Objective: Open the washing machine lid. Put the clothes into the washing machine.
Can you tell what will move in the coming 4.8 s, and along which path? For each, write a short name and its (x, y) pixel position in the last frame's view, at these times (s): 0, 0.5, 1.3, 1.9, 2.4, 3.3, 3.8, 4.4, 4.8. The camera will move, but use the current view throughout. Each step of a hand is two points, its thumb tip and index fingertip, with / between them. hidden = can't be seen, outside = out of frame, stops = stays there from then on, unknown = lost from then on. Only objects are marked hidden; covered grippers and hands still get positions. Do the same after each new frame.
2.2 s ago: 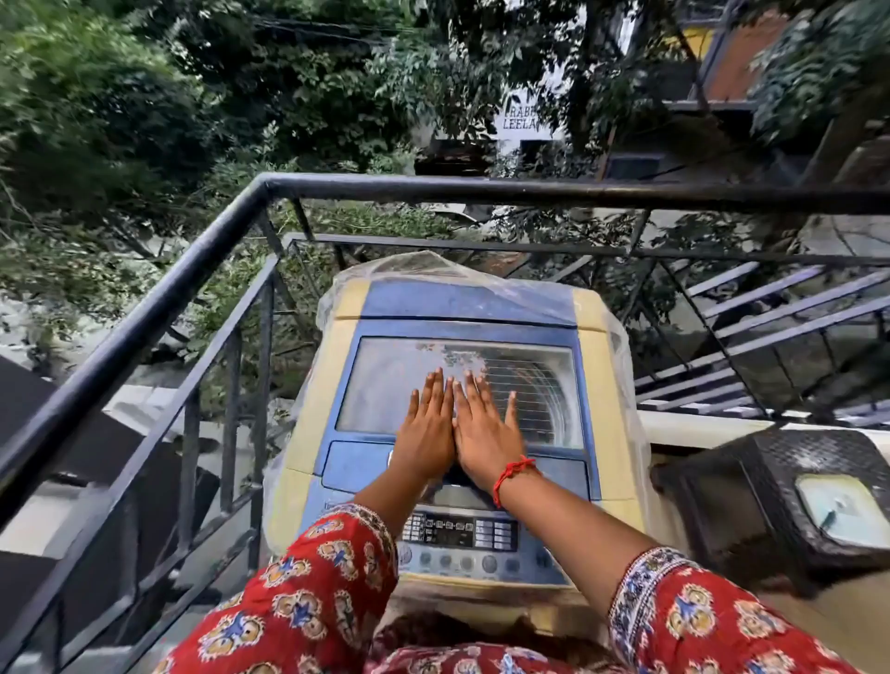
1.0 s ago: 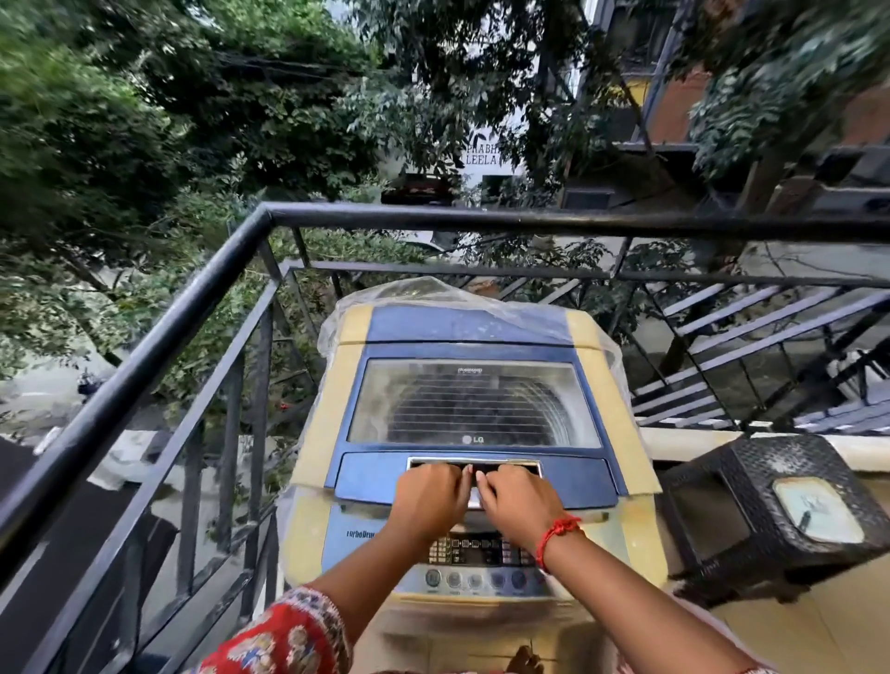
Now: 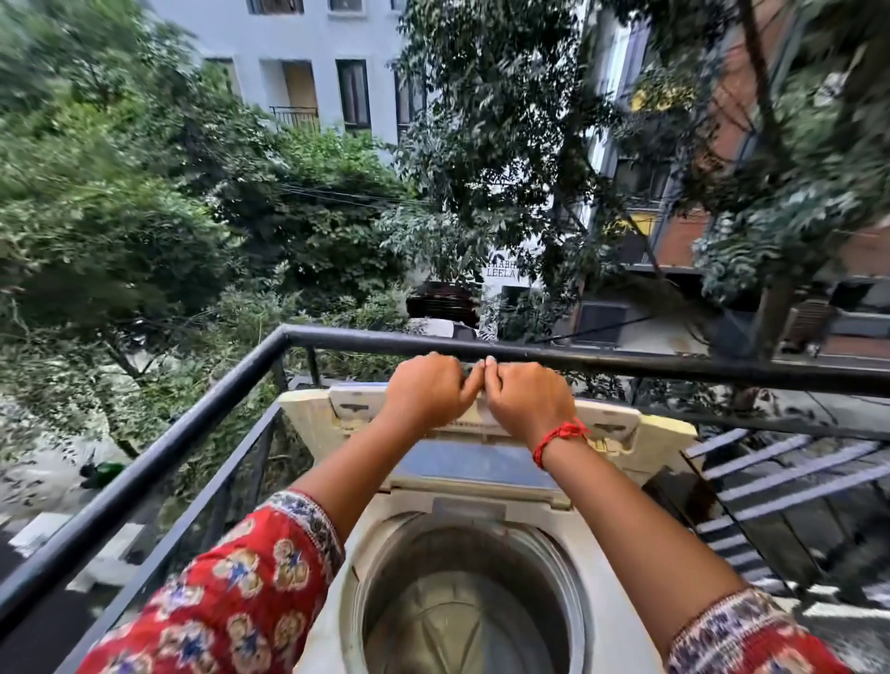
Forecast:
washing machine lid: (480, 445) (480, 418) (478, 425) (480, 417) stops
left hand: (484, 362)/(442, 393) (485, 311)/(450, 339) (473, 291)/(464, 320) (511, 326)/(518, 288) (667, 432)/(686, 383) outside outside outside outside
right hand: (489, 357)/(499, 384) (490, 308)/(501, 341) (478, 305)/(479, 298) (521, 338)/(527, 299) (680, 440)/(693, 393) outside outside outside outside

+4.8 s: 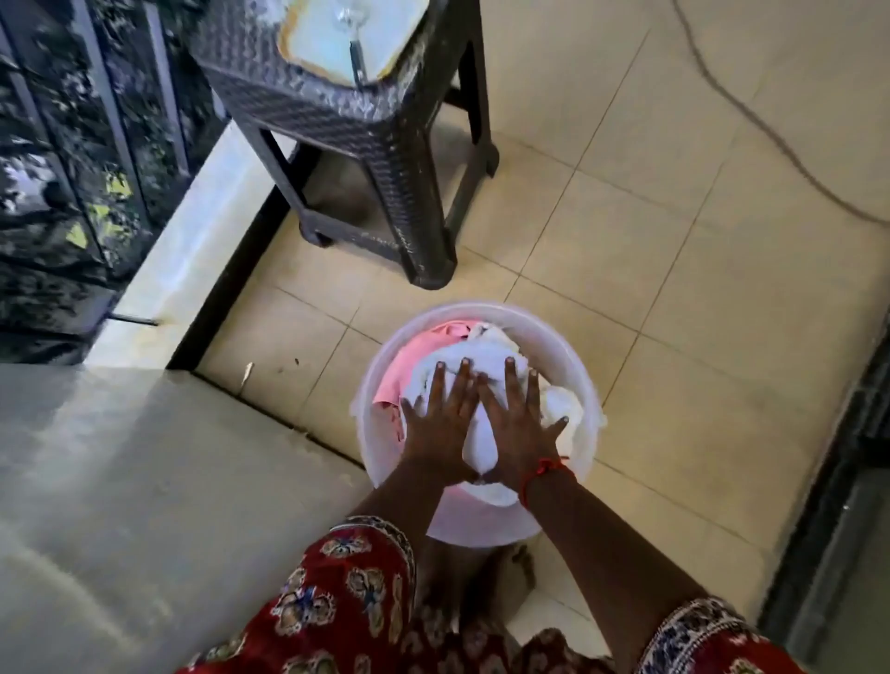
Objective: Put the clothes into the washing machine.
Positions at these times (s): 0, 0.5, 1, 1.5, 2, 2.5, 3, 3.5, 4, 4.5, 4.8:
white garment: (484, 410) (485, 410) (500, 467) hidden hidden hidden hidden outside outside stops
left hand: (496, 469)/(472, 376) (481, 435)/(488, 401) (524, 542)/(532, 407) unknown
right hand: (463, 467)/(488, 373) (495, 438)/(497, 409) (550, 575)/(539, 490) unknown

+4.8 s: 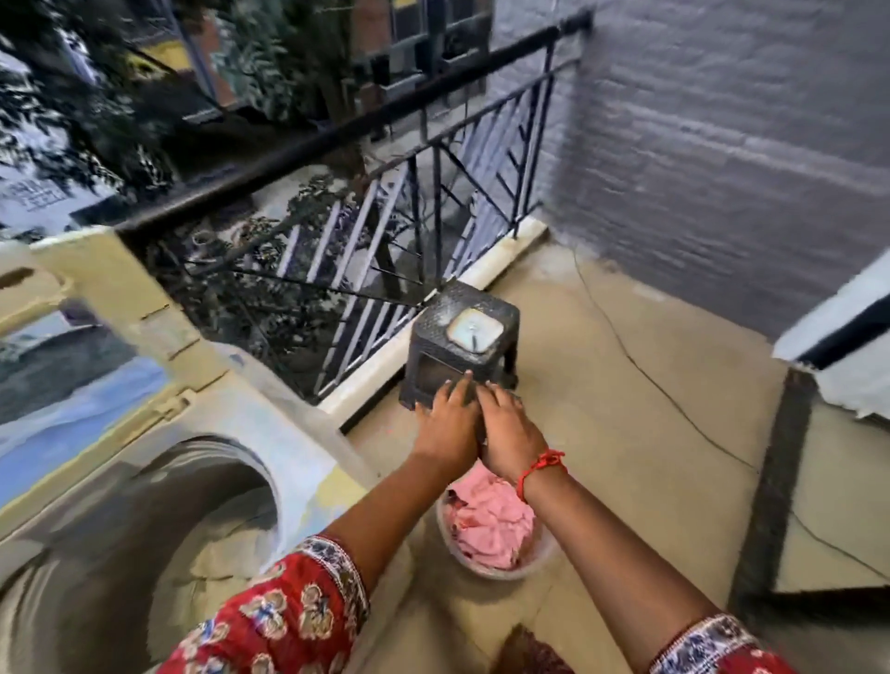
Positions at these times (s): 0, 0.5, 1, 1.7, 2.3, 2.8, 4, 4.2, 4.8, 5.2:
pink garment: (489, 517) (489, 517) (489, 517) (487, 510) (494, 491) (522, 426) outside outside (219, 600) (227, 590)
left hand: (475, 435)/(482, 387) (522, 506)/(519, 456) (502, 524)/(495, 470) (490, 531)/(487, 500) (493, 514)/(494, 492) (537, 447)/(536, 417) outside outside (124, 606)/(93, 573) (135, 575)/(107, 543)
right hand: (476, 440)/(477, 383) (541, 511)/(543, 451) (502, 529)/(510, 476) (482, 535)/(489, 496) (494, 523)/(502, 493) (536, 455)/(530, 421) outside outside (132, 619)/(95, 573) (128, 582)/(99, 539)

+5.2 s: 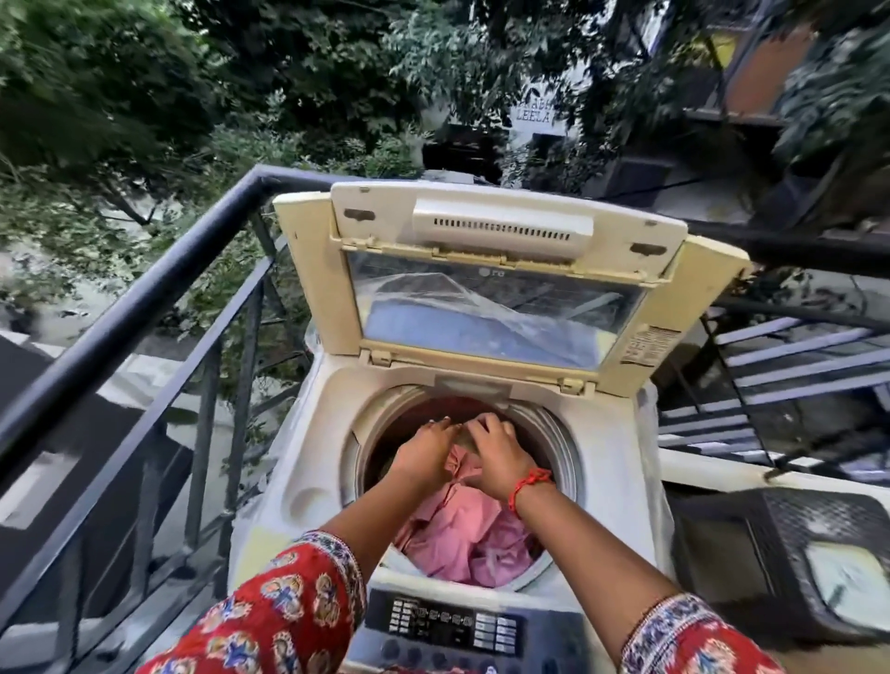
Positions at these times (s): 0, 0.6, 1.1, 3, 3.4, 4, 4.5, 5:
pink garment: (463, 525) (459, 502) stops
left hand: (458, 472)/(459, 428) (596, 544)/(628, 478) outside outside outside outside outside outside
right hand: (458, 479)/(467, 429) (598, 564)/(641, 513) outside outside outside outside outside outside

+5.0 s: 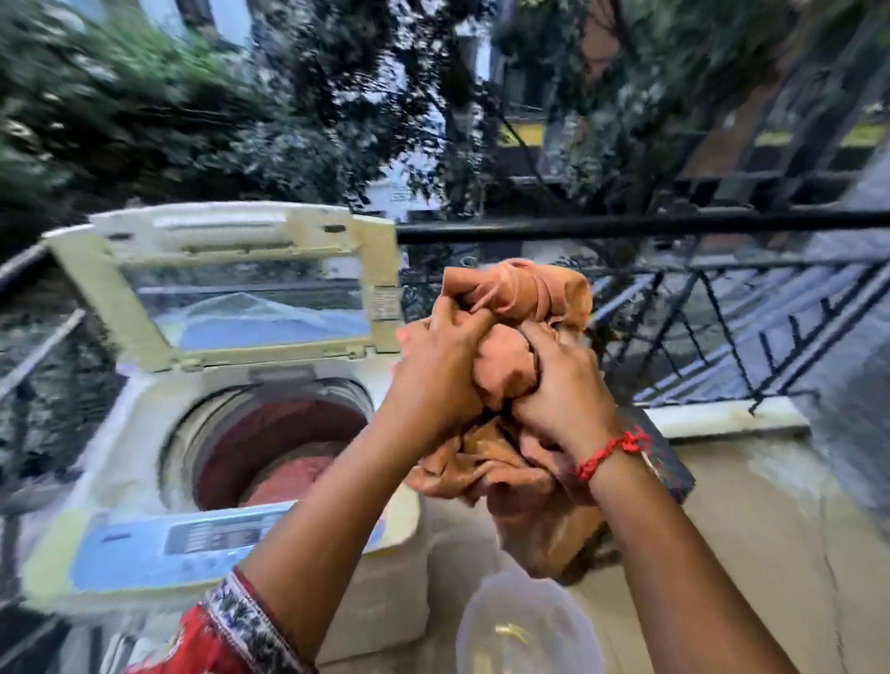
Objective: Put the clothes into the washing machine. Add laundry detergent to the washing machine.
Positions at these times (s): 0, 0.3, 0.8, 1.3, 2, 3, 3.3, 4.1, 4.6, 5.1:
orange-brown garment: (503, 389) (293, 320) (160, 344) (258, 439) (292, 479) stops
left hand: (489, 387)/(492, 329) (263, 315)/(258, 254) (115, 323)/(111, 270) (237, 420)/(230, 362) (274, 392)/(276, 396) (263, 393)/(276, 404) (264, 390)/(268, 405) (557, 400)/(550, 405) (596, 438)/(594, 444) (594, 441)/(591, 447)
right hand: (515, 397)/(514, 331) (298, 321)/(288, 255) (135, 322)/(130, 272) (256, 419)/(253, 396) (294, 395)/(298, 388) (305, 397)/(298, 393) (309, 399)/(306, 395) (569, 443)/(571, 441) (627, 492)/(637, 491) (619, 484)/(623, 491)

